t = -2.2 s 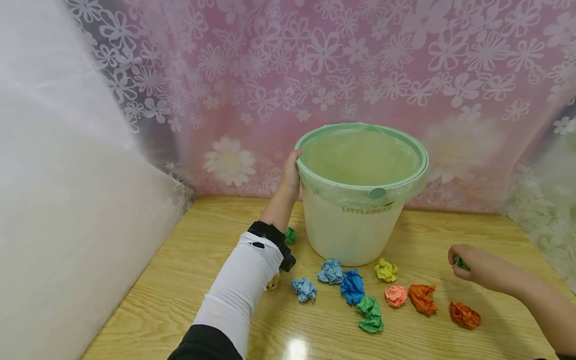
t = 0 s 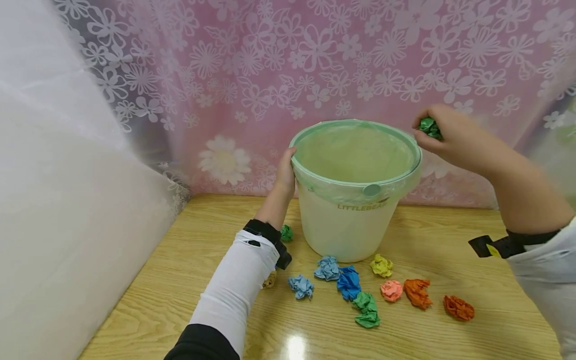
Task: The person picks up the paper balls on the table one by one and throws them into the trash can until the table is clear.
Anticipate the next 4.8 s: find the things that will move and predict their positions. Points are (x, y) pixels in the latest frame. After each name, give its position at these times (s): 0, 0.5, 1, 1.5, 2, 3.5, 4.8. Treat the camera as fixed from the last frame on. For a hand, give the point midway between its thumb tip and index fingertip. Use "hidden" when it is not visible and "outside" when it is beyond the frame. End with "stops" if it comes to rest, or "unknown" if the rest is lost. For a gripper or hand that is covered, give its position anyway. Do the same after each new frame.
green crumpled paper ball: (431, 128) (406, 128) (386, 141) (378, 155) hidden hidden hidden
right hand: (417, 132) (395, 127) (377, 140) (364, 148) (374, 137) (457, 169) (444, 278)

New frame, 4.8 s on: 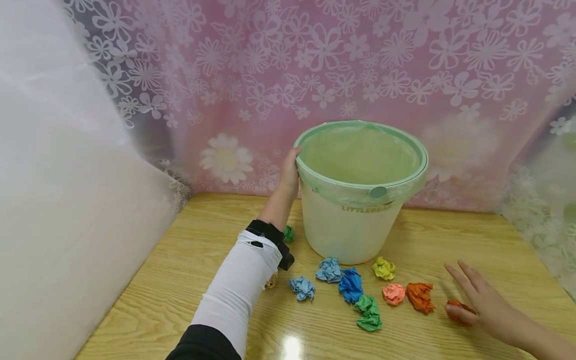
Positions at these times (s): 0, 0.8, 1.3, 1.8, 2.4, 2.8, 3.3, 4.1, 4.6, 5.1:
dark orange crumpled paper ball: (459, 312) (456, 315) (456, 315) (458, 311) (461, 302) (468, 278) (469, 242) (454, 180) (438, 140) (410, 125)
right hand: (448, 282) (442, 311) (445, 317) (445, 310) (450, 303) (459, 281) (458, 246) (439, 182) (422, 143) (399, 125)

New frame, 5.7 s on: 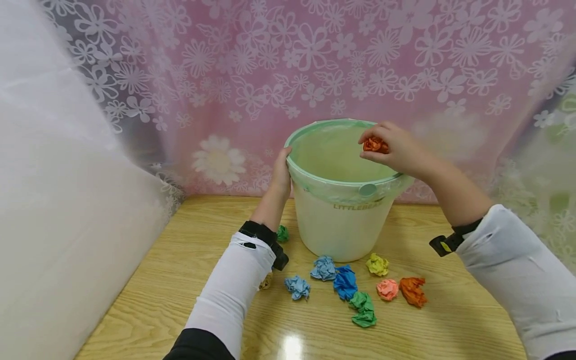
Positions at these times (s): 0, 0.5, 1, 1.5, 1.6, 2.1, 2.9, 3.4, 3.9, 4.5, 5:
right hand: (364, 150) (362, 152) (376, 137) (427, 139) (432, 149) (435, 213) (404, 274) (399, 286) (396, 294) (399, 294) (409, 297)

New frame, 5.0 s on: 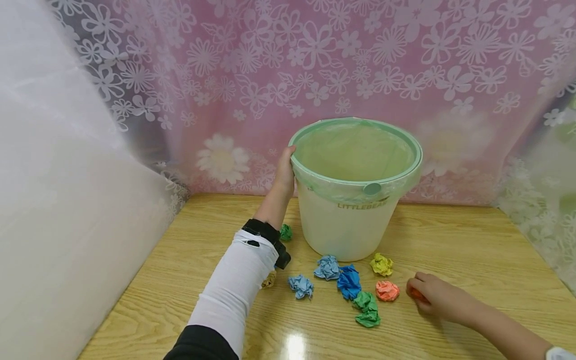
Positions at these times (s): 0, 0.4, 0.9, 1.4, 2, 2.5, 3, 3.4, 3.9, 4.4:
orange crumpled paper ball: (418, 294) (423, 292) (439, 258) (449, 208) (430, 149) (406, 111) (377, 129) (371, 145) (366, 172) hidden
right hand: (414, 297) (420, 300) (436, 265) (445, 215) (424, 160) (395, 117) (370, 134) (366, 150) (356, 144) unknown

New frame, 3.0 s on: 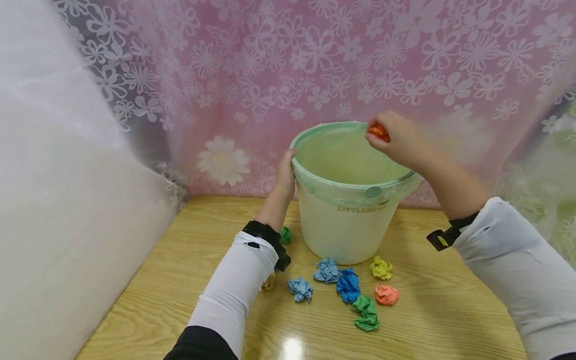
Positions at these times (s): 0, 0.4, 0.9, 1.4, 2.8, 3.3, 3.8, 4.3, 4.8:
orange crumpled paper ball: (379, 132) (373, 148) (368, 175) hidden hidden hidden hidden hidden hidden
right hand: (371, 137) (367, 153) (357, 147) unknown

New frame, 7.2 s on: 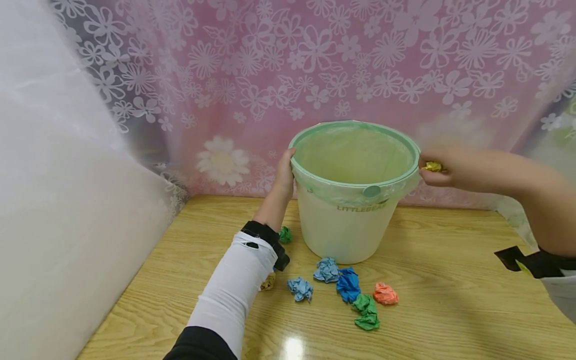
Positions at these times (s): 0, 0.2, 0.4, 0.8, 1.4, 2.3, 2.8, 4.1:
yellow crumpled paper ball: (433, 167) (429, 145) (422, 132) (400, 122) (372, 132) hidden hidden hidden
right hand: (419, 176) (416, 157) (409, 141) (389, 125) (365, 135) (358, 136) unknown

